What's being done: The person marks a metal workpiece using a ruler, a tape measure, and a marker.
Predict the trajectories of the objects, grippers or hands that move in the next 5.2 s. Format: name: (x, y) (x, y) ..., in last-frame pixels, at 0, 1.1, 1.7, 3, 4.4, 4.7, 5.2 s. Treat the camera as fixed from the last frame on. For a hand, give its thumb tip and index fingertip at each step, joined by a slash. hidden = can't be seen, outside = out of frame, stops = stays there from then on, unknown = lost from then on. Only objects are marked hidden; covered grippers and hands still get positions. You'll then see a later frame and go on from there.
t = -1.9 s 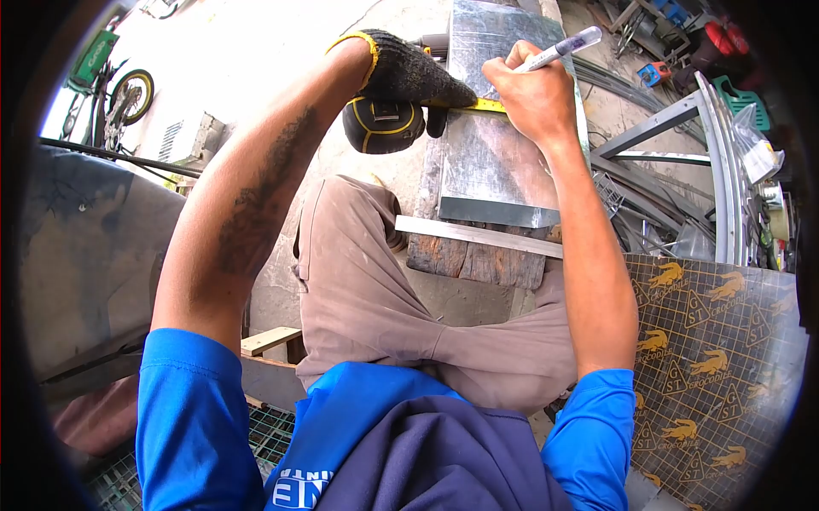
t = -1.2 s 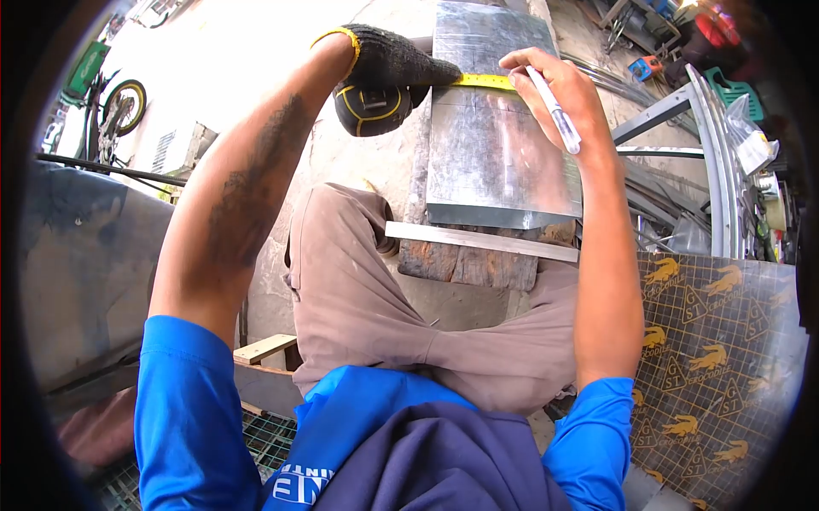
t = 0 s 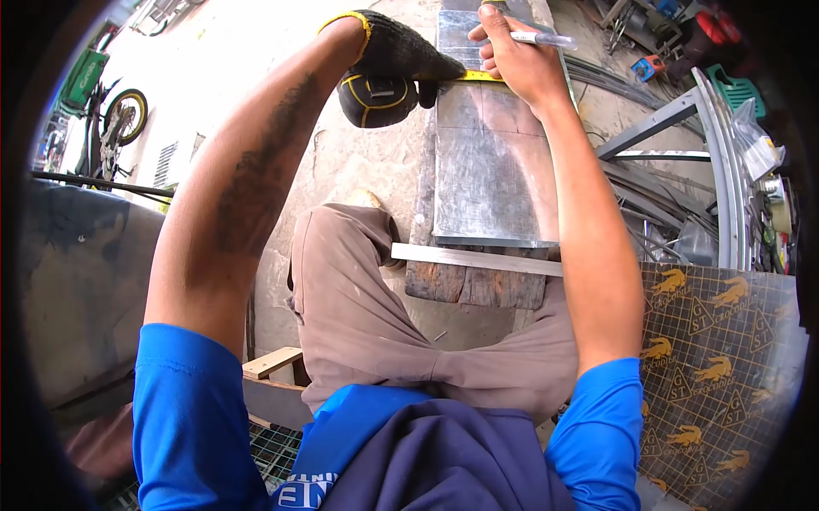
black and yellow tape measure: (377, 98) (378, 99) (379, 101) (377, 104) (377, 104) (378, 103) (369, 129)
white marker pen: (535, 38) (537, 21) (527, 22) (520, 26) (514, 28) (513, 27) (663, 55)
right hand: (490, 19)/(481, 34) (493, 21)/(494, 44) (482, 26)/(486, 50) (487, 35)/(493, 46) (481, 34)/(489, 46) (479, 35)/(488, 45) outside/(612, 7)

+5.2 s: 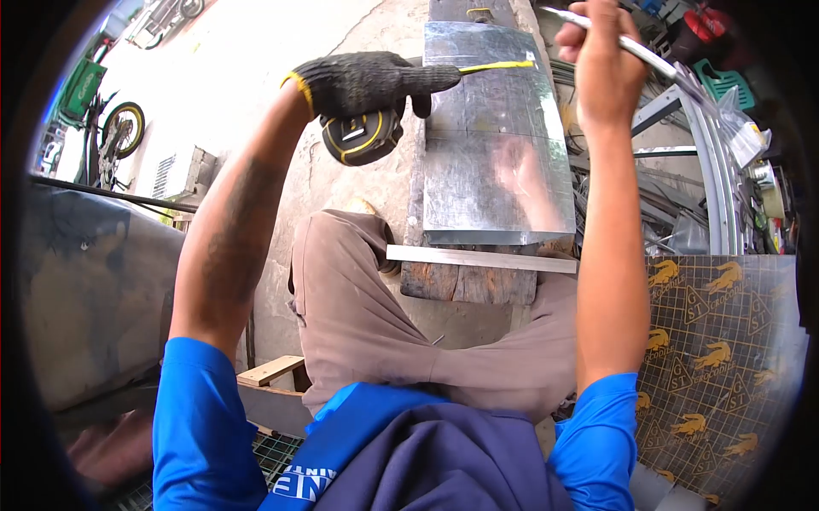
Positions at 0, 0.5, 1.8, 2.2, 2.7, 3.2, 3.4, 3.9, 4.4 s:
black and yellow tape measure: (362, 135) (464, 356) (468, 312) stops
white marker pen: (627, 46) (689, 216) (680, 218) (684, 222) (554, 258) (611, 315) (608, 347) (634, 420) (454, 370)
flat metal ruler: (481, 258) (481, 258) (485, 256) (488, 256) (478, 255) (515, 274) (521, 292) (537, 256) (451, 213)
left hand: (438, 94)/(413, 109) (503, 340)/(491, 301) (501, 267)/(496, 247) (505, 274)/(498, 258) (488, 305)/(494, 282) (480, 319)/(490, 310) (482, 323)/(487, 313) (483, 325)/(496, 315) (442, 154)/(418, 106)
right hand: outside/(578, 8) (679, 156)/(635, 154) (669, 164)/(628, 162) (676, 173)/(635, 169) (539, 277)/(555, 249) (581, 312)/(599, 290) (592, 327)/(610, 307) (613, 374)/(649, 354) (438, 334)/(469, 312)

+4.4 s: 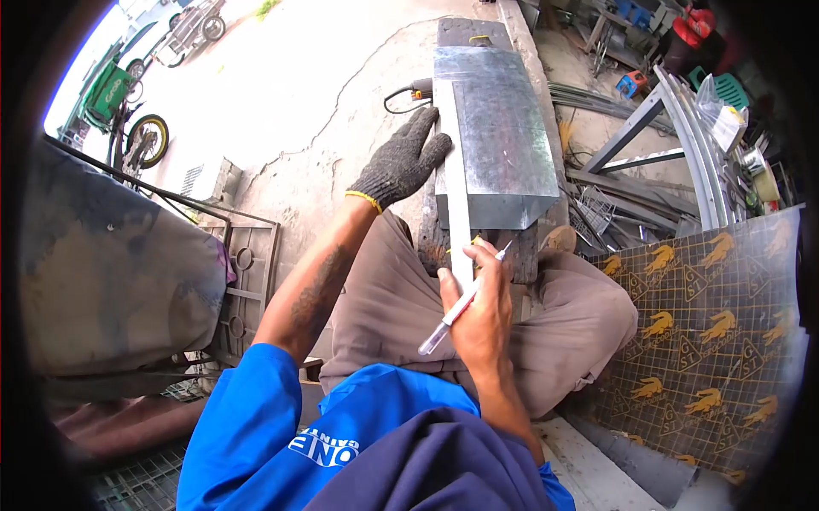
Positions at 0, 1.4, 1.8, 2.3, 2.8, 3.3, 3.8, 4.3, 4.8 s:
white marker pen: (462, 303) (456, 284) (457, 283) (454, 285) (455, 286) (455, 287) (550, 150) (498, 81) (499, 82)
left hand: (447, 139)/(429, 108) (450, 113)/(449, 96) stops
right hand: (447, 272)/(471, 247) (448, 262)/(454, 233) (448, 260)/(454, 233) (445, 262)/(451, 233) (447, 263)/(451, 234) (446, 262)/(451, 233) (516, 114)/(507, 118) (471, 71)/(466, 82) (469, 72)/(465, 81)

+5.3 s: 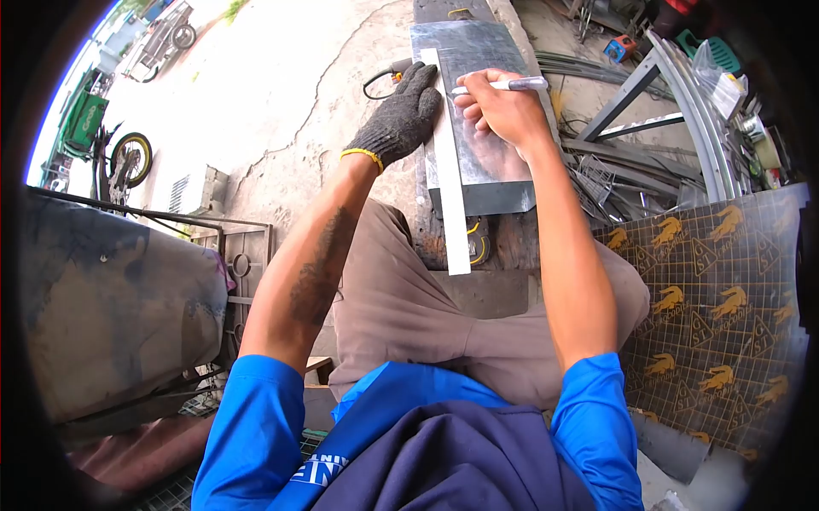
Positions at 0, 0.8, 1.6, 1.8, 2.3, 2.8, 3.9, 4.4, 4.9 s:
white marker pen: (502, 86) (483, 190) (547, 236) (551, 239) (556, 242) (560, 236) stops
flat metal ruler: (448, 158) (445, 159) (519, 154) (520, 150) (527, 151) (524, 148) (524, 149) (524, 149) (542, 147)
left hand: (434, 95)/(430, 74) (435, 97)/(434, 76) (503, 103)/(493, 69) (505, 103)/(495, 72) (526, 133)/(516, 102) (496, 113)/(496, 87) (497, 118)/(494, 78) (498, 118)/(495, 79) unknown
right hand: (465, 77)/(461, 90) (447, 173)/(467, 161) (524, 230)/(541, 205) (526, 231)/(544, 208) (529, 233)/(547, 209) (536, 232)/(552, 207) stops

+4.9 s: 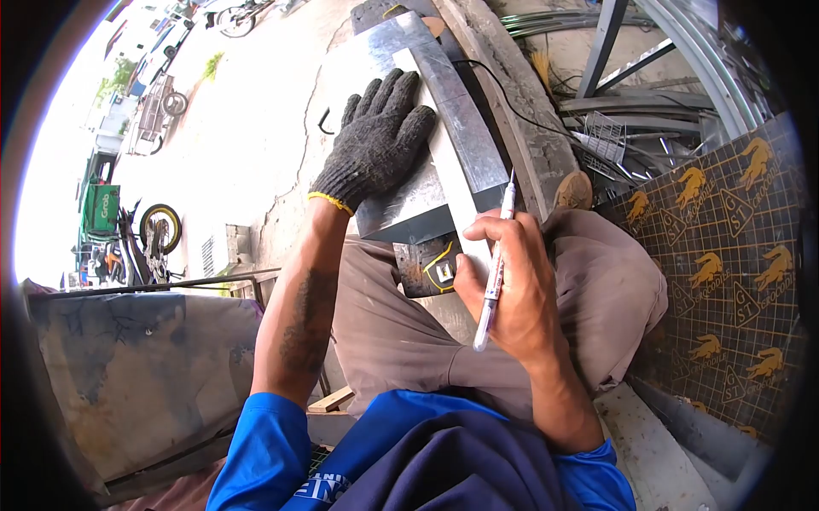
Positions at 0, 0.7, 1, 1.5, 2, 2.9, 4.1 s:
white marker pen: (496, 263) (497, 262) (497, 262) (498, 262) (499, 262) (470, 55) (467, 58)
flat metal ruler: (448, 158) (449, 159) (448, 159) (448, 160) (449, 160) (456, 173) (453, 176)
right hand: (470, 262)/(478, 230) (470, 262)/(478, 230) (469, 262)/(477, 231) (467, 264)/(477, 231) (469, 262)/(479, 229) (436, 41)/(428, 50) (430, 46)/(431, 47)

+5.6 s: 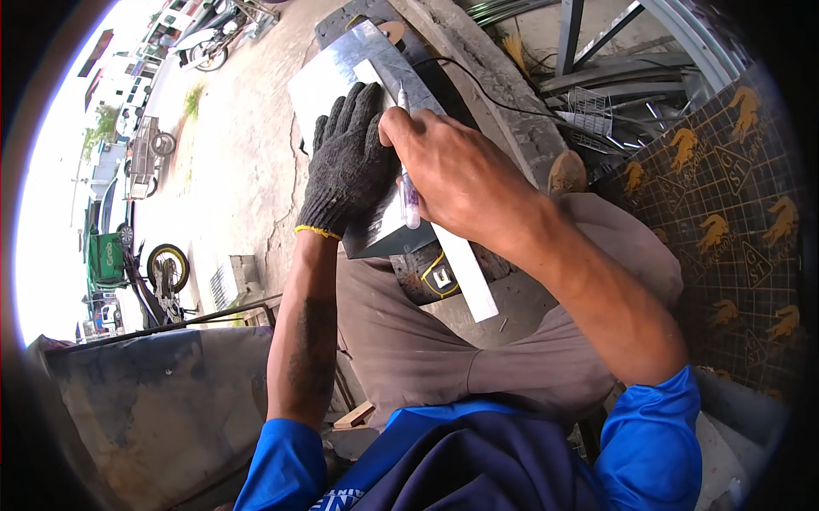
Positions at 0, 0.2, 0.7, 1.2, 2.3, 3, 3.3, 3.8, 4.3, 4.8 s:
white marker pen: (407, 160) (406, 159) (407, 160) (459, 99) (420, 42) (434, 53) (416, 46) (429, 41) (477, 37) (486, 63)
flat metal ruler: (442, 226) (442, 226) (443, 226) (428, 185) (433, 182) (431, 182) (431, 181) (431, 180) (428, 185) (409, 203)
right hand: (411, 162)/(402, 129) (412, 162)/(402, 128) (413, 162)/(403, 131) (414, 99)/(430, 80) (384, 46)/(393, 55) (391, 72)/(397, 70) (382, 60)/(387, 56) (393, 60)/(409, 66) (416, 26)/(422, 44) (429, 55)/(442, 74)

